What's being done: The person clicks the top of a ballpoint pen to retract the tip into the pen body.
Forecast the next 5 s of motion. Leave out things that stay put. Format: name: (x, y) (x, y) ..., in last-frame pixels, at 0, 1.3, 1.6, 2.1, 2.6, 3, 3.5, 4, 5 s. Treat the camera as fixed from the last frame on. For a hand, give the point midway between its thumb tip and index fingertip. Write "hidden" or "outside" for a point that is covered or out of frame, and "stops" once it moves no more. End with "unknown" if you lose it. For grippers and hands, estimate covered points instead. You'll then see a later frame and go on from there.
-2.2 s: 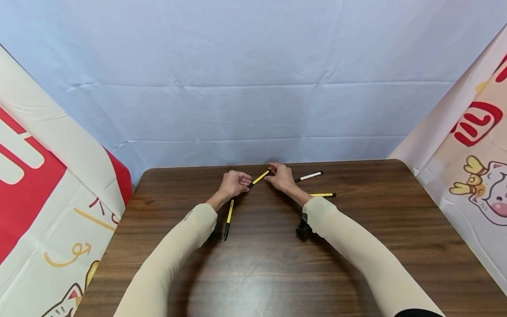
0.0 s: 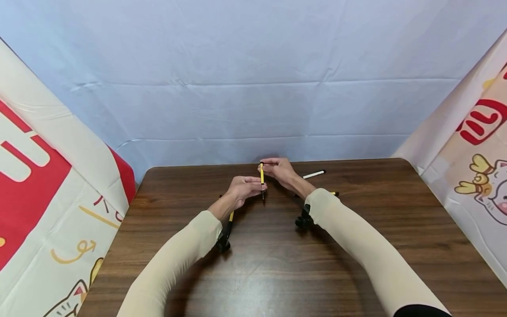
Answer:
yellow pen with black grip: (262, 181) (259, 184) (259, 186) (258, 191) (256, 197) (254, 202) (250, 207) (247, 213) (246, 216)
left hand: (269, 183) (266, 185) (266, 187) (266, 193) (264, 201) (261, 206) (257, 211) (255, 217) (252, 220)
right hand: (267, 164) (265, 165) (265, 166) (264, 171) (262, 178) (260, 182) (257, 188) (254, 194) (253, 197)

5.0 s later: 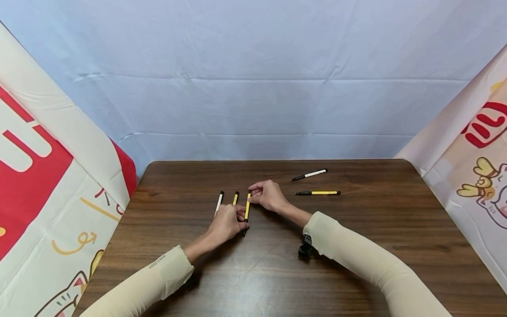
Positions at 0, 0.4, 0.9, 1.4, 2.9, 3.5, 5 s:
left hand: (253, 217) (253, 218) (253, 218) (253, 214) (267, 191) (278, 184) (299, 172)
right hand: (254, 194) (253, 196) (254, 197) (257, 193) (287, 187) (303, 183) (329, 169)

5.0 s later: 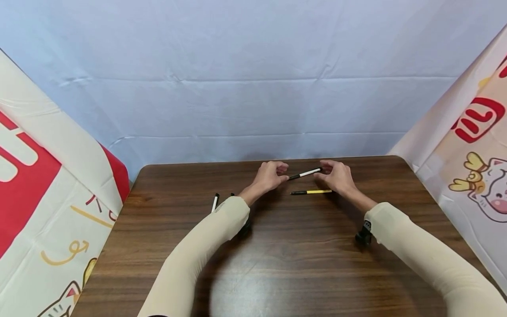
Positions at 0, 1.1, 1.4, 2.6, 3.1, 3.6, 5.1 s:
left hand: (294, 172) (302, 174) (300, 175) (301, 176) (301, 177) (302, 177) (303, 185)
right hand: (324, 168) (324, 168) (323, 168) (322, 167) (320, 159) (318, 157) (301, 159)

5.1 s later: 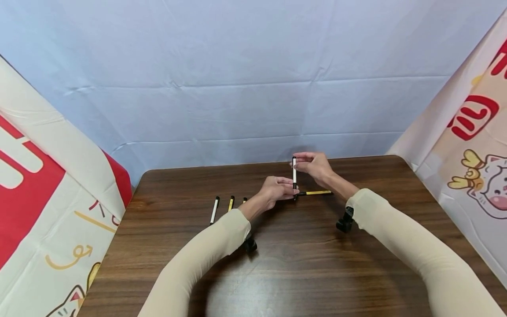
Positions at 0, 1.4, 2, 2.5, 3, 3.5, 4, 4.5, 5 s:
white pen with black grip: (295, 179) (289, 183) (288, 186) (284, 188) (280, 192) (275, 196) (269, 200) (261, 206) (258, 210)
left hand: (303, 186) (297, 190) (296, 192) (292, 194) (288, 198) (282, 203) (276, 208) (268, 212) (265, 217)
right hand: (300, 161) (292, 166) (291, 168) (287, 170) (283, 173) (278, 177) (273, 181) (267, 186) (264, 191)

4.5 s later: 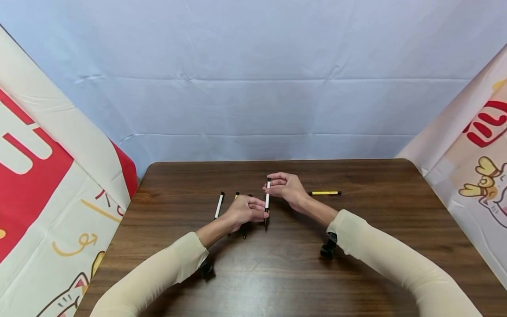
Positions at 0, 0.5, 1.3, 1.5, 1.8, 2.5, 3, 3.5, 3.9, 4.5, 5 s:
white pen with black grip: (267, 203) (265, 207) (261, 212) (261, 212) (261, 213) (260, 215) stops
left hand: (273, 210) (271, 215) (266, 226) (267, 227) (267, 228) (266, 228) (266, 227) (267, 218) (269, 207) (275, 199) (286, 194)
right hand: (273, 183) (270, 188) (266, 197) (266, 198) (267, 200) (266, 201) (266, 202) (273, 197) (281, 196) (296, 196) (313, 196)

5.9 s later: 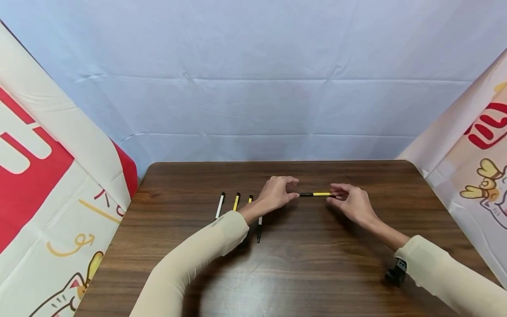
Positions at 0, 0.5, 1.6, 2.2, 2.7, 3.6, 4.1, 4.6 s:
left hand: (304, 188) (311, 188) (318, 192) (315, 191) (315, 191) (321, 196) stops
right hand: (335, 192) (343, 192) (341, 192) (340, 190) (340, 183) (334, 174) (330, 173) (324, 172)

